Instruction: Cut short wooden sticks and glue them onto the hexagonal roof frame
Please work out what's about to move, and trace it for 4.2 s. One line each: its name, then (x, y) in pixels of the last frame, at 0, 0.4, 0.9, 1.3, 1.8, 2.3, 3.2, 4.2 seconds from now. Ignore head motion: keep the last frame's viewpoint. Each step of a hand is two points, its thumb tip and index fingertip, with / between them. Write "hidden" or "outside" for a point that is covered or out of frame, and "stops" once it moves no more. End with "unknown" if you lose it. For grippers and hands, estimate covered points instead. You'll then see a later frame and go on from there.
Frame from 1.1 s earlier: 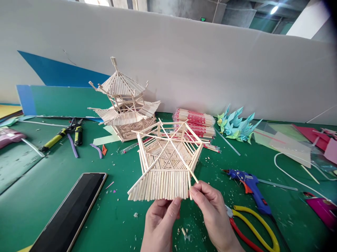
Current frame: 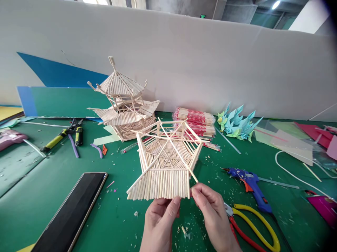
left hand: (179, 198)/(178, 202) (184, 195)/(181, 210) (186, 195)/(183, 201) (185, 199)/(184, 202) (192, 198)/(190, 197) (195, 196)/(192, 195) (192, 200)/(189, 196) (194, 199)/(192, 198)
right hand: (194, 189)/(196, 206) (190, 195)/(192, 210) (190, 193)/(194, 209) (196, 193)/(195, 206) (195, 193)/(193, 202) (191, 188)/(191, 198) stops

